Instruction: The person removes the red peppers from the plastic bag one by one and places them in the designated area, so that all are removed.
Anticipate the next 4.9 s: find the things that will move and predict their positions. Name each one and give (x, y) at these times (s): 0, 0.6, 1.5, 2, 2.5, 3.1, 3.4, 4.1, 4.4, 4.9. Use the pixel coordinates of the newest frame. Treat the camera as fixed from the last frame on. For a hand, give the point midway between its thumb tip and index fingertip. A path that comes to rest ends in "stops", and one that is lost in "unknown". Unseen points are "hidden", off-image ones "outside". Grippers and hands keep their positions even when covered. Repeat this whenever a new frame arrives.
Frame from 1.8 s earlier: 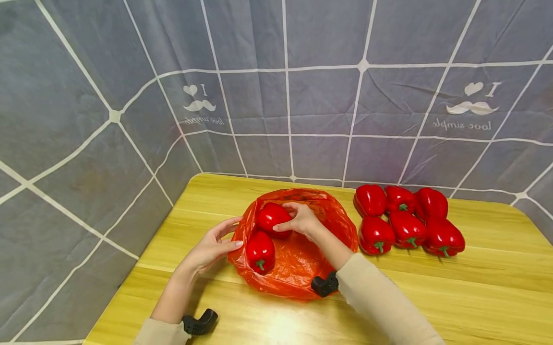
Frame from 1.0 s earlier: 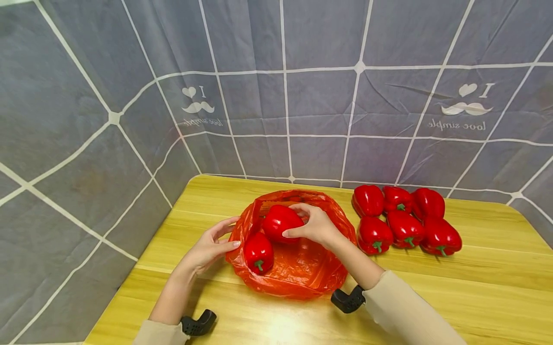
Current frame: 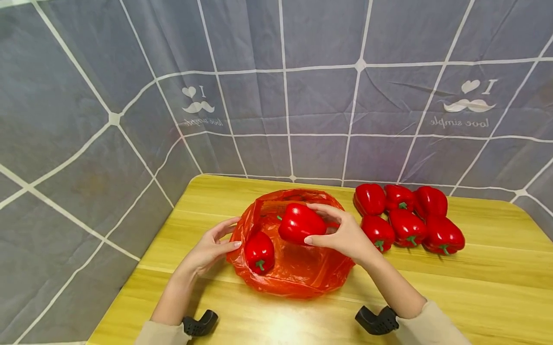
red bell pepper: (302, 224) (316, 229) (363, 230) (385, 242) (389, 260) (384, 269) (384, 264) stops
right hand: (303, 222) (321, 225) (367, 223) (393, 237) (397, 255) (391, 264) (391, 263) (394, 261) (398, 255) (372, 234)

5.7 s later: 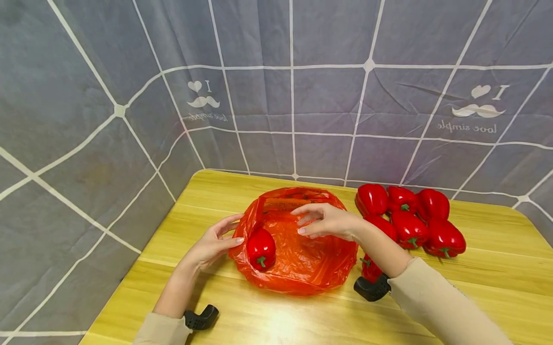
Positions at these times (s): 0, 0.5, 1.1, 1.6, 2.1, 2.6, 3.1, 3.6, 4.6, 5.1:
red bell pepper: (261, 249) (261, 249) (261, 249) (262, 249) (262, 249) (266, 249) (280, 244) (286, 243) (309, 231) (331, 228)
right hand: (292, 224) (272, 231) (261, 239) (259, 241) (260, 242) (268, 239) (281, 232) (290, 233) (316, 223) (341, 220)

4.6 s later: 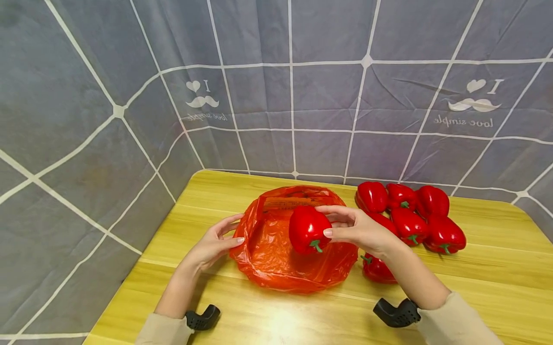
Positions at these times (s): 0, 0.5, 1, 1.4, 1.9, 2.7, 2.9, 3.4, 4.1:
red bell pepper: (309, 230) (332, 226) (355, 218) (371, 219) (392, 222) (434, 235) (437, 241) (442, 256) hidden
right hand: (317, 222) (342, 219) (368, 213) (386, 213) (407, 219) (452, 235) (455, 242) (459, 257) unknown

